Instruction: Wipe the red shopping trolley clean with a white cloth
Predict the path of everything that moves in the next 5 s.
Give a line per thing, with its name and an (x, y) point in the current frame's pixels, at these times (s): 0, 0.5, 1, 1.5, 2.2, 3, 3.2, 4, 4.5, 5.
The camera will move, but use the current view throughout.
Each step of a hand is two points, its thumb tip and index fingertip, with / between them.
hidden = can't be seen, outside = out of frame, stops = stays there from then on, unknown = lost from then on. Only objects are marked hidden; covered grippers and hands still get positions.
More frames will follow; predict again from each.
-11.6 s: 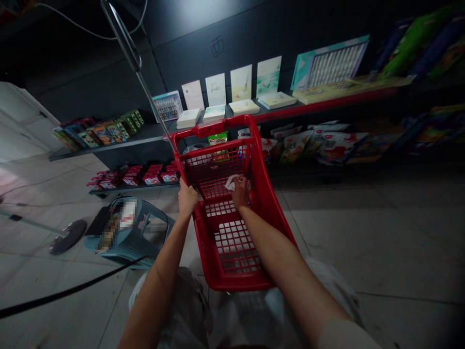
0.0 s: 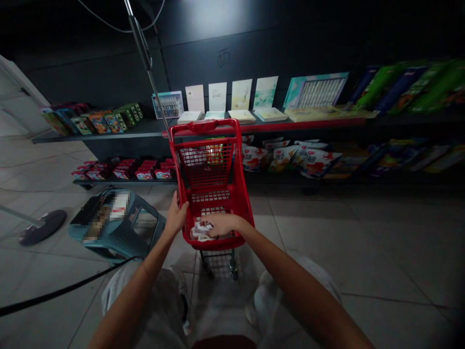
white cloth: (201, 231) (222, 234) (223, 235) (227, 223) (237, 193) (237, 182) (236, 182) (239, 183) (241, 184) (241, 189)
left hand: (187, 203)/(182, 189) (188, 213)/(185, 196) (187, 213)/(184, 196) (185, 217)/(182, 197) (181, 222)/(182, 200) (183, 217)/(180, 199) (183, 217)/(181, 200) (192, 198)/(190, 188) (198, 204)/(200, 201) (194, 204)/(198, 204)
right hand: (210, 236)/(204, 230) (225, 236)/(217, 239) (221, 236)/(217, 240) (233, 216)/(226, 221) (246, 193)/(236, 191) (246, 184)/(239, 180) (239, 187)/(237, 181) (243, 187)/(244, 182) (245, 190)/(246, 184) (246, 193)/(246, 188)

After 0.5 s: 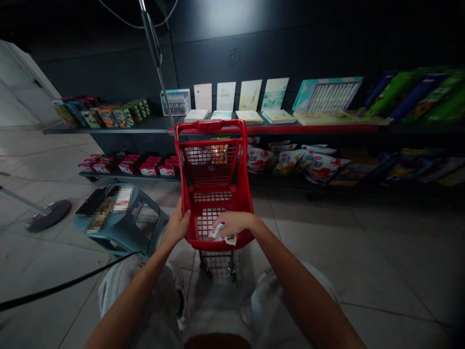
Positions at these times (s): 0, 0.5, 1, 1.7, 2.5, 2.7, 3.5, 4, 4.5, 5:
white cloth: (222, 234) (223, 235) (227, 223) (240, 194) (240, 183) (240, 183) (242, 184) (244, 185) (244, 190) (243, 192)
left hand: (189, 211)/(187, 194) (188, 210)/(186, 194) (186, 215)/(185, 195) (182, 219)/(184, 197) (184, 215)/(183, 197) (185, 215)/(183, 197) (194, 196)/(193, 186) (200, 202)/(202, 200) (196, 202)/(200, 202) (196, 203)/(200, 203)
right hand: (225, 236)/(217, 238) (221, 235)/(217, 239) (234, 216)/(227, 221) (248, 194)/(239, 192) (249, 186)/(242, 181) (242, 188)/(241, 182) (246, 188)/(247, 183) (248, 191)/(249, 186) (248, 195)/(249, 189) (249, 197)/(248, 192)

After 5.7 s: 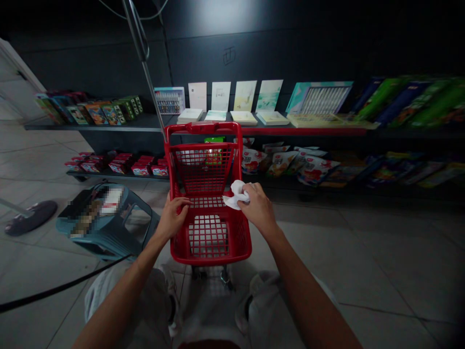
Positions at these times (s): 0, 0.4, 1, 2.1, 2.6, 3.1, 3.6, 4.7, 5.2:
left hand: (187, 206)/(192, 205) (187, 206)/(192, 205) (190, 210)/(195, 204) (176, 229)/(179, 214) (70, 265)/(67, 267) (91, 238)/(79, 232) (94, 237)/(82, 232) (78, 298)/(77, 295) (207, 256)/(212, 244)
right hand: (242, 200)/(240, 195) (242, 200)/(240, 194) (237, 199)/(232, 184) (235, 198)/(228, 194) (235, 200)/(229, 195) (234, 200)/(229, 195) (234, 200)/(229, 195) (234, 199)/(229, 192) (234, 199)/(231, 186)

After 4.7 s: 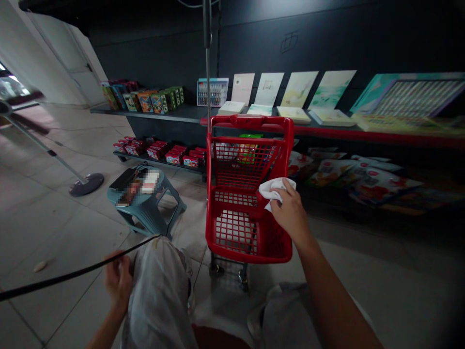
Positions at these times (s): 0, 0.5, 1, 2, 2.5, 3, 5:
white cloth: (274, 190) (275, 188) (276, 183) (271, 201) (267, 183) (277, 213) hidden
left hand: (123, 255)/(121, 252) (245, 250)/(251, 240) (273, 273)/(258, 264) (288, 275)/(266, 266) (285, 275)/(268, 268) (289, 274)/(269, 265) (288, 286)/(278, 277)
right hand: (274, 200)/(268, 191) (275, 199)/(272, 185) (276, 194)/(272, 180) (273, 212)/(269, 212) (272, 175)/(272, 177) (266, 232)/(264, 230) unknown

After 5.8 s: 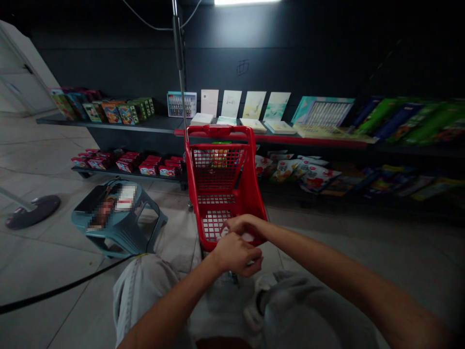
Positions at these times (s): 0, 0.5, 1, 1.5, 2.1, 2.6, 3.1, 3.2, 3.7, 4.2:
red shopping trolley: (224, 190) (225, 189) (225, 188) (224, 189) (221, 189) (232, 185) (242, 183) stops
white cloth: hidden (251, 229) (249, 201) (250, 185) (239, 190) (245, 188) (267, 175) (267, 175) (278, 169) (272, 170)
left hand: (258, 261)/(250, 260) (252, 248)/(247, 248) (244, 232)/(237, 239) (238, 237)/(226, 241) (217, 235)/(204, 238) (205, 214)/(196, 220) (198, 198)/(192, 203) (202, 199)/(195, 205) (216, 213)/(205, 217) (206, 207)/(201, 209)

